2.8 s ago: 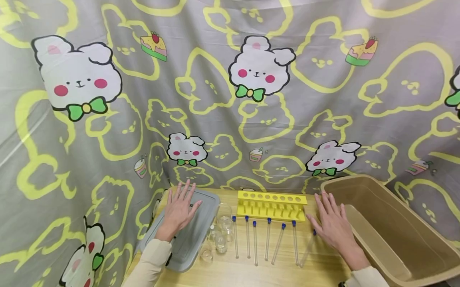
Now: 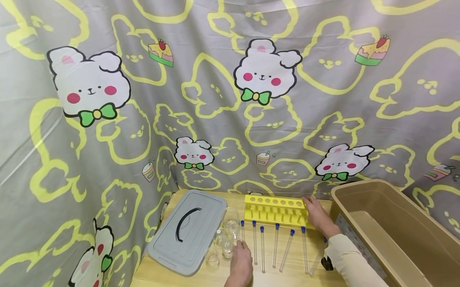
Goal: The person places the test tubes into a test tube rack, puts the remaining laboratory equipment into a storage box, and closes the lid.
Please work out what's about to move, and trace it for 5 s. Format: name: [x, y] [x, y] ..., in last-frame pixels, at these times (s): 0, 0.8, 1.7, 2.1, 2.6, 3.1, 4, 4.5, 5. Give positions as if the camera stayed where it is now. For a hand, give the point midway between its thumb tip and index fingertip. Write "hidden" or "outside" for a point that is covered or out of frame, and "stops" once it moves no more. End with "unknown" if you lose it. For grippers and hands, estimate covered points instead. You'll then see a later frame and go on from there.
yellow test tube rack: [277, 210] [278, 210] [284, 211] [285, 217] [285, 223] [284, 225] [285, 254] [284, 269] [281, 281]
blue-capped test tube: [244, 239] [250, 241] [254, 230] [252, 223] [248, 221] [240, 216] [231, 212] [228, 212] [227, 214]
left hand: [246, 254] [244, 252] [249, 244] [254, 236] [251, 225] [241, 214] [231, 203] [229, 204] [227, 204]
right hand: [309, 208] [309, 207] [317, 208] [319, 215] [321, 221] [322, 226] [326, 250] [325, 268] [322, 279]

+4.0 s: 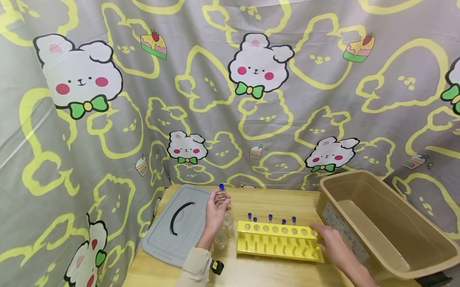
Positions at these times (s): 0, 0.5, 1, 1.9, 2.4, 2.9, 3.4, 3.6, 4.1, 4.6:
yellow test tube rack: [279, 242] [278, 255] [275, 267] [275, 270] [275, 262] [273, 253] [273, 248] [273, 246] [271, 242] [271, 241]
blue-capped test tube: [226, 204] [224, 204] [222, 206] [228, 208] [230, 208] [232, 209] [235, 211] [236, 213] [236, 215] [238, 221]
left hand: [226, 196] [224, 196] [222, 196] [227, 198] [229, 199] [231, 199] [235, 202] [235, 205] [236, 208] [238, 213]
right hand: [316, 237] [315, 253] [313, 263] [312, 267] [312, 260] [310, 251] [308, 245] [307, 243] [305, 237] [305, 237]

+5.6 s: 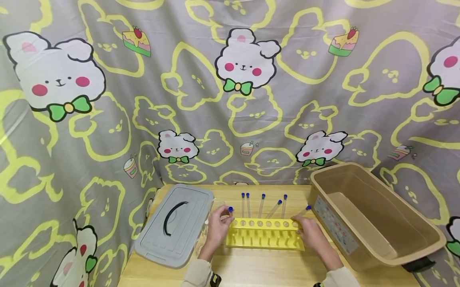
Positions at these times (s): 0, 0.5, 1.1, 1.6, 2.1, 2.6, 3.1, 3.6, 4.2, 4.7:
blue-capped test tube: [244, 210] [244, 210] [244, 210] [244, 210] [244, 210] [244, 210] [244, 210] [244, 210] [248, 189] [247, 190]
left hand: [234, 217] [235, 218] [235, 219] [235, 220] [227, 208] [231, 189] [241, 188] [244, 188] [241, 193] [244, 196]

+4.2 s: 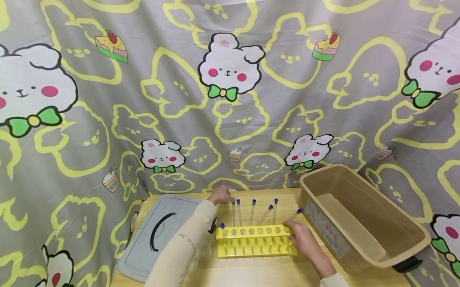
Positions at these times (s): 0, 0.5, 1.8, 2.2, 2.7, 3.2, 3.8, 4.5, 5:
blue-capped test tube: [234, 218] [234, 217] [234, 217] [232, 216] [232, 211] [234, 202] [232, 195] [229, 209] [229, 219]
left hand: [231, 201] [234, 203] [234, 211] [232, 210] [234, 204] [234, 193] [231, 187] [228, 198] [228, 209]

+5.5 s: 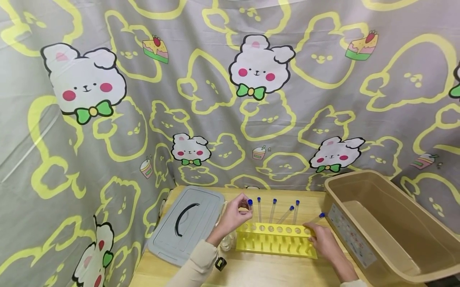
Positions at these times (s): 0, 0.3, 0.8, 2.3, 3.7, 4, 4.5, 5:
blue-capped test tube: [252, 218] [252, 221] [250, 223] [252, 229] [254, 232] stops
left hand: [251, 211] [250, 213] [252, 215] [254, 224] [246, 224] stops

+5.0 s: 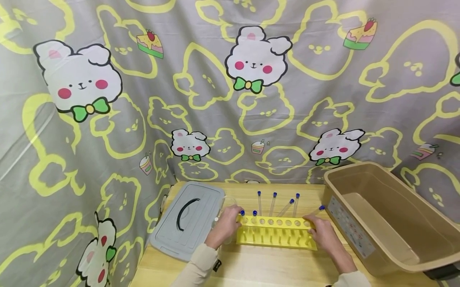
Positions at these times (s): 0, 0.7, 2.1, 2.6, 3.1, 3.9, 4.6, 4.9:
blue-capped test tube: [309, 215] [309, 215] [310, 214] [308, 215] [308, 214] [307, 203] [310, 200] [311, 201]
right hand: [309, 226] [309, 227] [319, 215] [315, 216] [319, 218] [319, 208] [320, 206] [318, 202]

